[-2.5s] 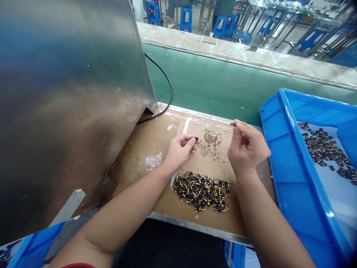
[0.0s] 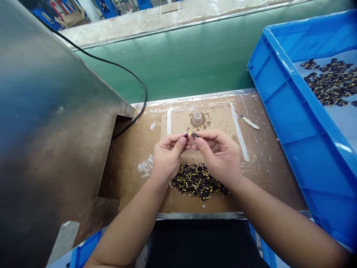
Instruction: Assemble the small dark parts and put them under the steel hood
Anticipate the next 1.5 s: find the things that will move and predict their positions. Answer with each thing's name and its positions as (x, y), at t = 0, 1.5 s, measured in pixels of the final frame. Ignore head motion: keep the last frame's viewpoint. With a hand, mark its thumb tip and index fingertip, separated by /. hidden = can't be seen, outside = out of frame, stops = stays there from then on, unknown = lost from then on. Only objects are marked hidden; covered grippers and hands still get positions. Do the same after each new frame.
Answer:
small black and yellow part: (194, 136) (188, 140)
right hand: (197, 141)/(197, 135) (194, 145)/(186, 141)

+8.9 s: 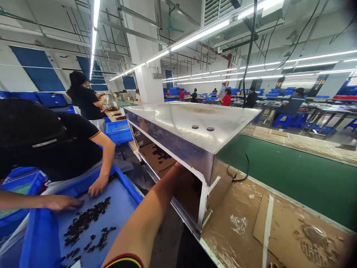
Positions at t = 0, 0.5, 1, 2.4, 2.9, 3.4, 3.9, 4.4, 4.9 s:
small dark oval part: hidden hidden hidden (296, 217) (293, 219) (294, 220) (292, 218) (296, 217) (316, 229)
small black and yellow part: hidden hidden hidden outside outside (330, 228) (337, 227) (348, 229) (333, 246)

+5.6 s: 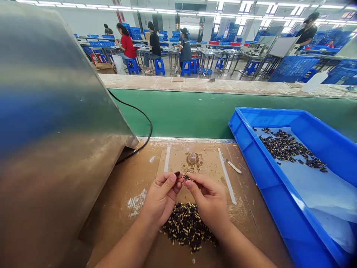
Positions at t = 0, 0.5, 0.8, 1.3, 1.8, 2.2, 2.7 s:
small dark oval part: (177, 173) (179, 176) (180, 177) (180, 178) (182, 179) (186, 174) (180, 183)
small black and yellow part: (186, 177) (183, 179) (183, 179) (182, 180) (183, 181) (188, 176) (182, 184)
left hand: (176, 176)/(176, 176) (177, 178)/(178, 178) (179, 179)/(179, 178) (181, 181)/(181, 178) (183, 183)/(184, 182) (182, 183)/(183, 174) (180, 190)/(184, 184)
right hand: (188, 184)/(186, 176) (187, 187)/(184, 182) (187, 186)/(184, 181) (188, 186)/(183, 183) (189, 186)/(184, 183) (193, 183)/(189, 178) (190, 196)/(182, 193)

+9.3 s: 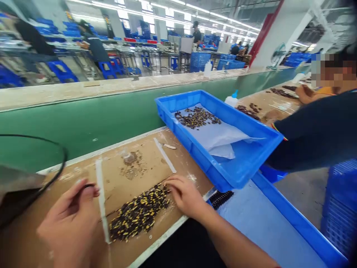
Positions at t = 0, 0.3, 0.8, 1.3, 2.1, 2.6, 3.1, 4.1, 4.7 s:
small dark oval part: (89, 185) (89, 187) (96, 182) (100, 180) (99, 182) (99, 182) (97, 182) (102, 182) (104, 179)
small black and yellow part: hidden hidden (158, 168) (132, 149) (121, 154) (121, 153) (116, 144) (115, 174) (114, 173)
left hand: (95, 188)/(83, 179) (92, 186)/(86, 182) (93, 184)/(97, 180) (97, 181)/(103, 178) (97, 182)/(101, 179) (98, 183)/(101, 179) (96, 182)/(98, 178) (100, 181)/(106, 181) (103, 181)/(107, 178)
right hand: (172, 189)/(163, 185) (171, 192)/(165, 191) (160, 170)/(159, 167) (132, 147)/(134, 146) (124, 151)/(118, 151) (125, 152)/(118, 151) (122, 147)/(114, 143) (115, 175)/(116, 170) (116, 173)/(118, 172)

